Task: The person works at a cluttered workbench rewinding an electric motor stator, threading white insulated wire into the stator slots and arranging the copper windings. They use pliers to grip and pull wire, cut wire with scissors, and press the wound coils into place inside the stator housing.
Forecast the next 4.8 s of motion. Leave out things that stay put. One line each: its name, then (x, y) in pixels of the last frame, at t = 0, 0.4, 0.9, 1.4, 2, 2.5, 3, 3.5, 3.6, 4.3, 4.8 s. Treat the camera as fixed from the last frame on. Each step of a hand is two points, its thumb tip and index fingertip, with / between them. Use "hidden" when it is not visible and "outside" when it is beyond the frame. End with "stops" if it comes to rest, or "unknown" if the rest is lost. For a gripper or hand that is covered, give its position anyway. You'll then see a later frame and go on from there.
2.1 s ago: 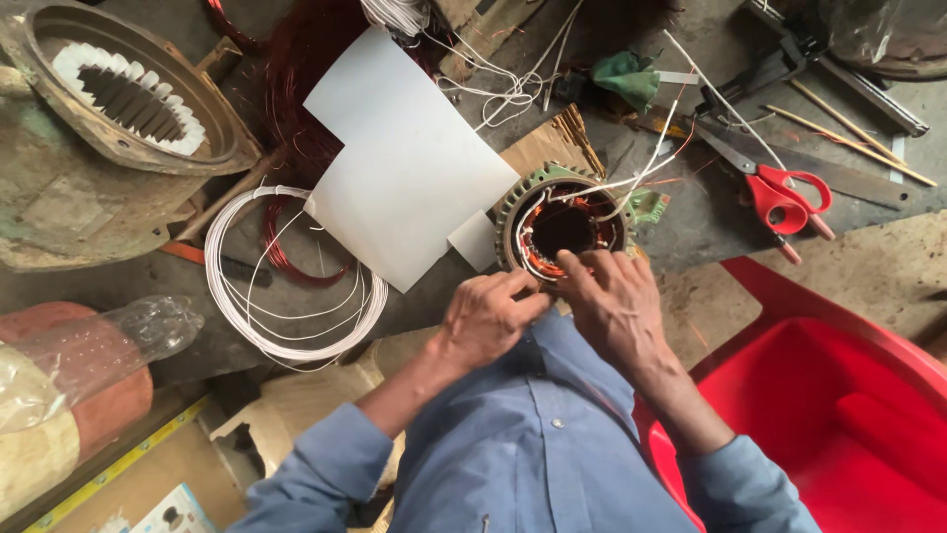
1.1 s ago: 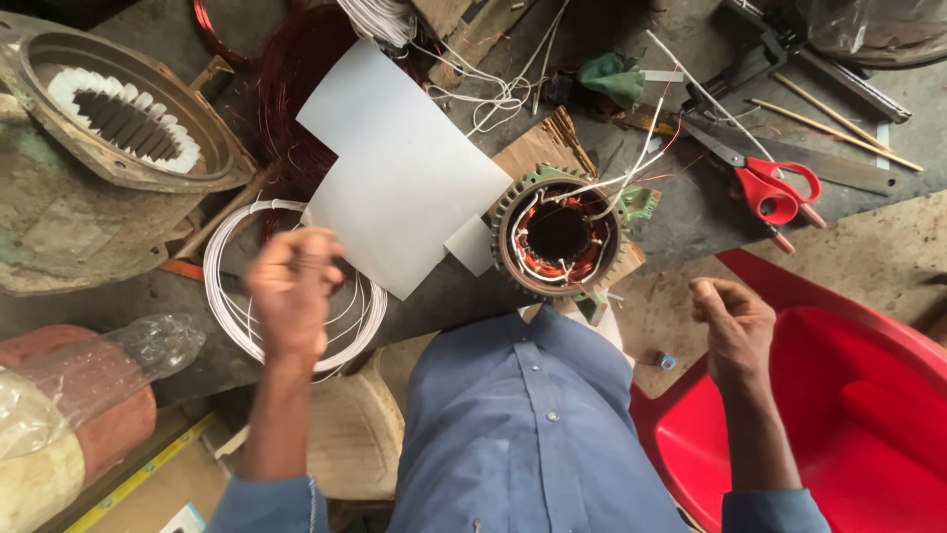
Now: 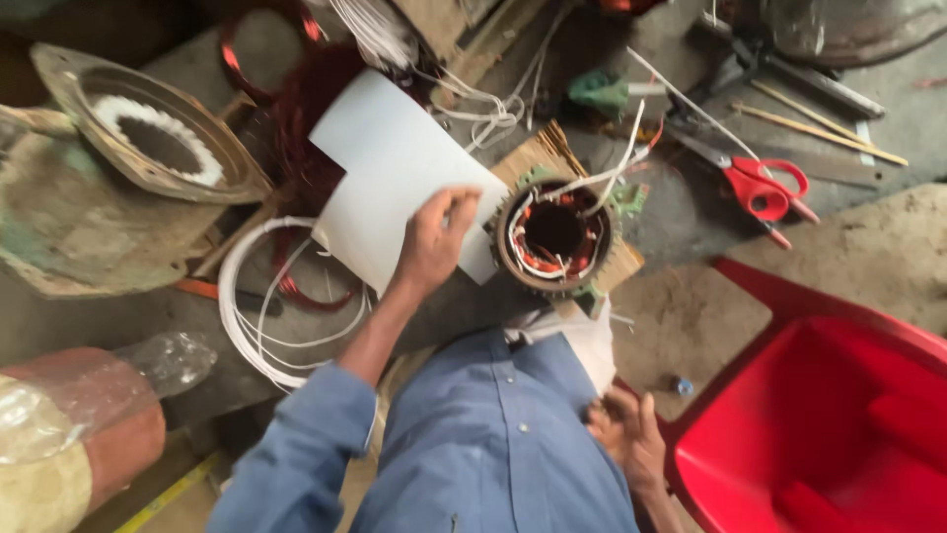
small green motor stator with copper windings: (555, 234) (556, 231) (576, 233) (592, 236) (597, 237) (592, 238) (592, 238) (594, 231) (594, 233) (598, 226) (598, 226)
thin orange binding string: hidden hidden (558, 116) (655, 205) (637, 270) (625, 312) (651, 291) (564, 221) (558, 228) (528, 308) (552, 250)
left hand: (471, 205)/(478, 195) (504, 184)/(526, 171) (522, 289)/(501, 246) (508, 242)/(512, 235) (547, 211)/(542, 188) (519, 208)/(517, 203) (515, 218)/(504, 210) (556, 235)/(552, 215) (558, 236)/(552, 219) (553, 257)/(548, 248) (529, 257)/(533, 248)
right hand: (650, 395)/(608, 384) (606, 288)/(637, 249) (723, 192)/(694, 169) (610, 266)/(619, 233) (602, 376)/(603, 351) (653, 315)/(646, 318) (677, 294)/(698, 290) (585, 238)/(581, 211) (573, 228)/(566, 203) (562, 241)/(558, 227) (675, 171)/(667, 163)

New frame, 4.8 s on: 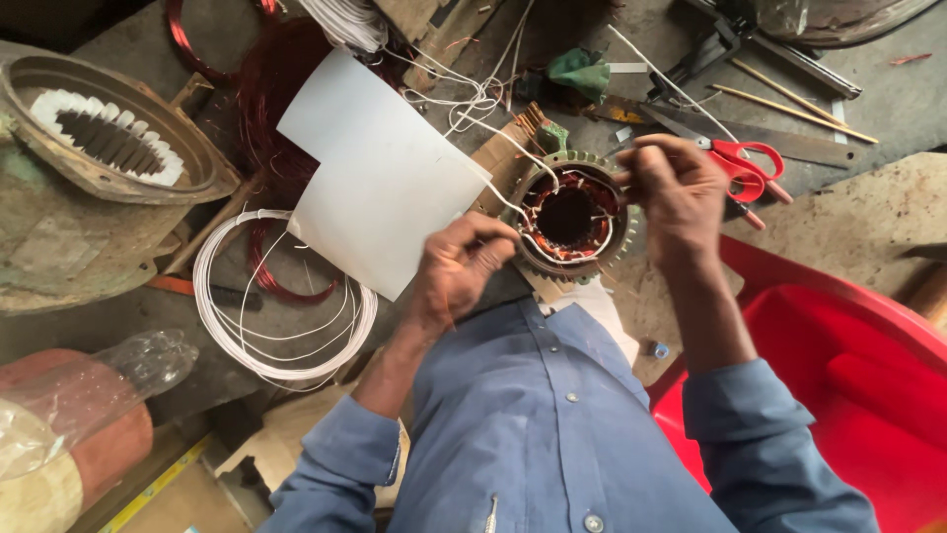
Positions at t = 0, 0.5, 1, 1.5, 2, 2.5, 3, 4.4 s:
thin orange binding string: (530, 232) (508, 237) (518, 241) (550, 237) (513, 221) (532, 222) (537, 207) (536, 220)
left hand: (507, 244)/(510, 234) (485, 236)/(493, 229) (493, 231)/(497, 225) (533, 255)/(532, 225) (497, 185)/(501, 186) (511, 216)/(509, 206) (520, 207)/(530, 190) (516, 210)/(517, 211)
right hand: (651, 152)/(644, 143) (687, 176)/(689, 148) (544, 203)/(550, 202) (571, 243)/(569, 231) (559, 207)/(570, 183) (563, 195)/(564, 186) (544, 210)/(544, 183) (549, 226)/(548, 215)

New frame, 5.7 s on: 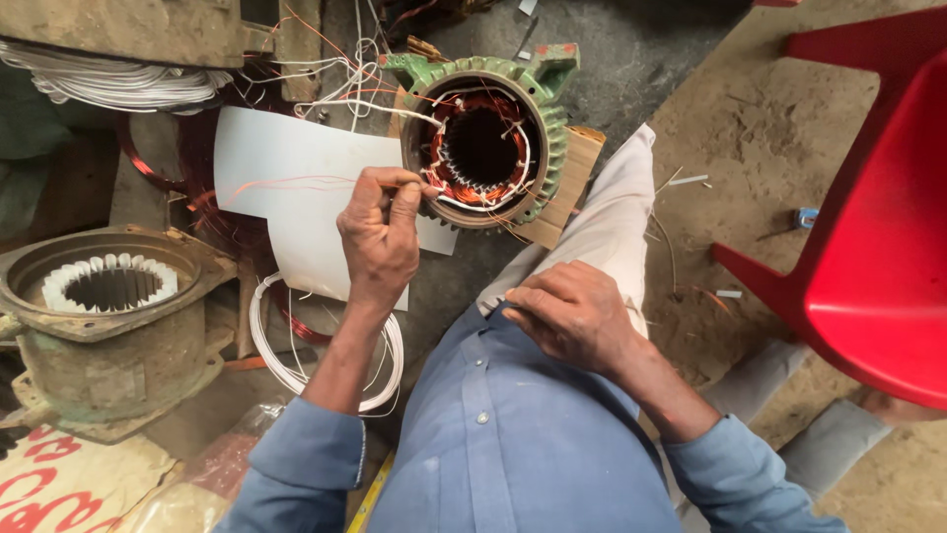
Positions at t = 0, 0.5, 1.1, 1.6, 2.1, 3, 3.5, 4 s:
thin orange binding string: (318, 181) (324, 176) (349, 196) (490, 196) (577, 202) (598, 180) (711, 143) (701, 121)
left hand: (415, 182)/(417, 179) (409, 202)/(412, 201) (425, 237)/(422, 229) (445, 222)/(444, 212) (436, 214)/(437, 207) (437, 209)/(439, 201) (448, 210)/(452, 201) (468, 189)/(451, 171)
right hand: (508, 314)/(511, 298) (520, 309)/(523, 294) (491, 186)/(490, 157) (509, 131)/(507, 126) (527, 125)/(517, 124) (532, 133)/(520, 139) (536, 121)/(529, 122) (534, 120)/(525, 121)

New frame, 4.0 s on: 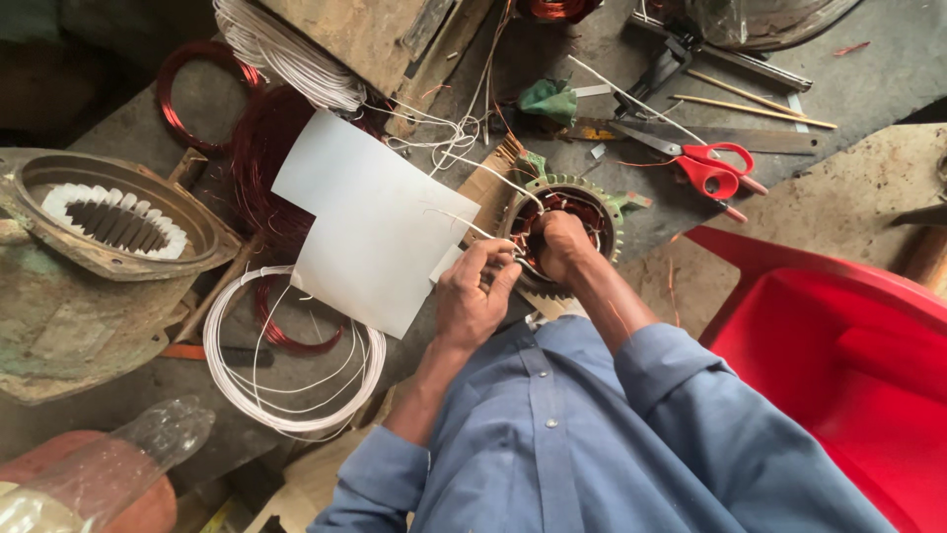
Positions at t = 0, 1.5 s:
thin orange binding string: (672, 274) (678, 293)
left hand: (517, 264)/(507, 246) (512, 238)/(506, 234)

